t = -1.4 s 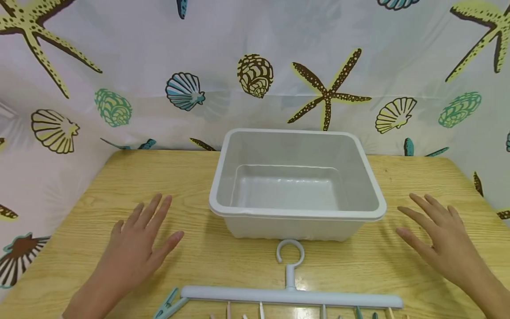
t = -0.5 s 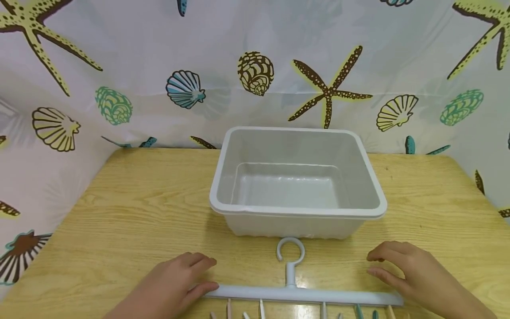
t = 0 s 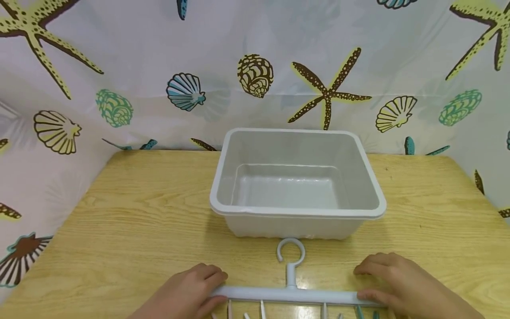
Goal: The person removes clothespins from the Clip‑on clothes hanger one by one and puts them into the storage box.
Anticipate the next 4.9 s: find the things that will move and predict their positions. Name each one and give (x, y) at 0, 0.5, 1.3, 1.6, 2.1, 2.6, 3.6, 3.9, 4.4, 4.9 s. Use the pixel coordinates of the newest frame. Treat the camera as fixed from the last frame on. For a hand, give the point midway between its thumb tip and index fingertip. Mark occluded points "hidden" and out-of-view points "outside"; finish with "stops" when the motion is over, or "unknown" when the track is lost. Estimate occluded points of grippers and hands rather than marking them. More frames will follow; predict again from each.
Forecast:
pale blue clip-on clothes hanger: (291, 294) (292, 295) (291, 295) (293, 295) (296, 300) (298, 292) (275, 208) (273, 201) (277, 187) (264, 174)
beige clothespin: hidden hidden hidden hidden hidden hidden (404, 230) (394, 229) (410, 214) (388, 198)
dark teal clothespin: (365, 314) (363, 313) hidden hidden hidden hidden (351, 232) (350, 228) (358, 219) (344, 202)
left hand: (217, 275) (217, 281) (215, 282) (214, 284) (213, 286) (208, 276) (225, 200) (235, 195) (225, 182) (211, 166)
right hand: (332, 272) (327, 280) (327, 285) (330, 287) (339, 294) (342, 286) (348, 219) (349, 214) (356, 205) (351, 165)

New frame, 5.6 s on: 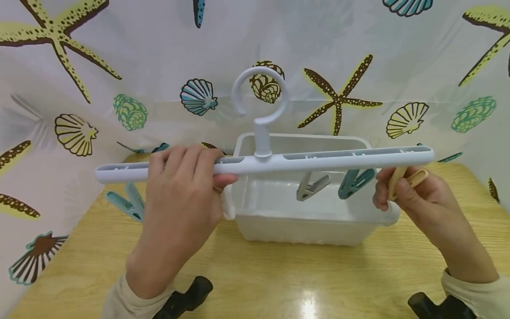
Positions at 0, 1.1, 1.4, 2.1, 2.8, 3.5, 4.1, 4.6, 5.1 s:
pale blue clip-on clothes hanger: (264, 163) (274, 180) (271, 178) (262, 175) (267, 180) (266, 178) (272, 185) (280, 193) (285, 199)
beige clothespin: (405, 182) (422, 209) (416, 208) (405, 208) (417, 213) (438, 206) (452, 198) (463, 193) (473, 188)
dark teal clothespin: (355, 183) (357, 207) (353, 203) (342, 199) (341, 203) (342, 203) (355, 215) (361, 223) (364, 231)
left hand: (216, 160) (227, 171) (224, 173) (218, 171) (222, 173) (222, 172) (227, 180) (233, 186) (238, 191)
right hand: (360, 180) (381, 198) (376, 194) (369, 204) (376, 209) (403, 196) (414, 189) unknown

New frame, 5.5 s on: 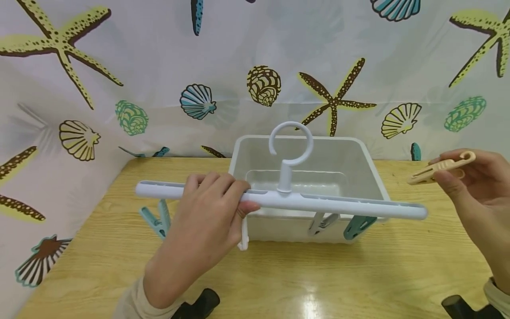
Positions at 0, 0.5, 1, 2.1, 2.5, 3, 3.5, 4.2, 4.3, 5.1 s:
beige clothespin: (441, 168) (413, 160) (397, 159) (387, 149) (380, 150) (374, 152) (372, 155) hidden hidden hidden
right hand: (407, 161) (383, 158) (369, 158) (359, 148) (352, 149) (348, 151) (344, 153) (342, 155) (343, 156) (362, 172)

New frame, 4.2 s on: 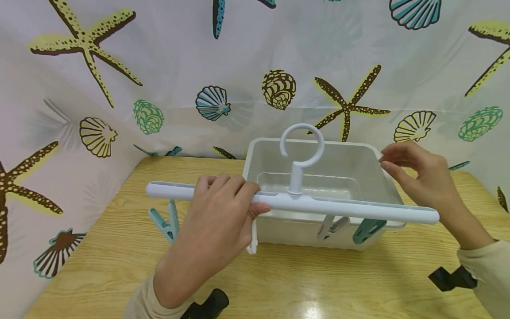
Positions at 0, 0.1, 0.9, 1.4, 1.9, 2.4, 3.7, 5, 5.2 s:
pale blue clip-on clothes hanger: (295, 202) (295, 202) (296, 201) (296, 199) (297, 199) (300, 201) (316, 200) (311, 202) (313, 202)
dark teal clothespin: (368, 230) (368, 231) (371, 230) (372, 228) (374, 228) (377, 232) (395, 230) (408, 237) (410, 237)
left hand: (248, 196) (247, 196) (248, 195) (248, 194) (249, 194) (252, 196) (268, 194) (263, 196) (265, 198)
right hand: (357, 160) (358, 161) (377, 177) (387, 195) (385, 212) (382, 229) (358, 225) (370, 223) (373, 226)

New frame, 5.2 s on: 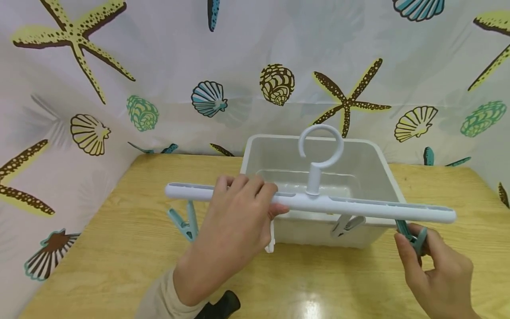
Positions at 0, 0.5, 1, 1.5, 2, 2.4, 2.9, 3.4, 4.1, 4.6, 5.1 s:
dark teal clothespin: (412, 237) (416, 238) (413, 239) (415, 236) (406, 239) (388, 253) (379, 261) (388, 267) (390, 268) (394, 267) (393, 265)
left hand: (263, 198) (263, 202) (258, 207) (261, 201) (263, 201) stops
right hand: (374, 225) (379, 229) (381, 230) (378, 228) (373, 236) (353, 245) (348, 253) (349, 253) (351, 255) (355, 255) (355, 253)

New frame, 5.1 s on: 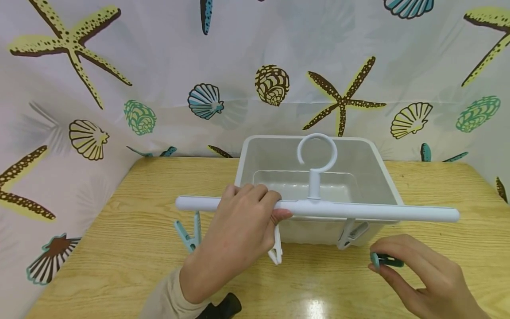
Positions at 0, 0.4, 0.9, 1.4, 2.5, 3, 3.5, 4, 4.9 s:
dark teal clothespin: (386, 261) (387, 261) (389, 259) (399, 252) (414, 223) (415, 214) (413, 209) (410, 203) (403, 202)
right hand: (350, 250) (351, 249) (352, 247) (360, 244) (373, 218) (375, 211) (373, 206) (370, 203) (364, 202)

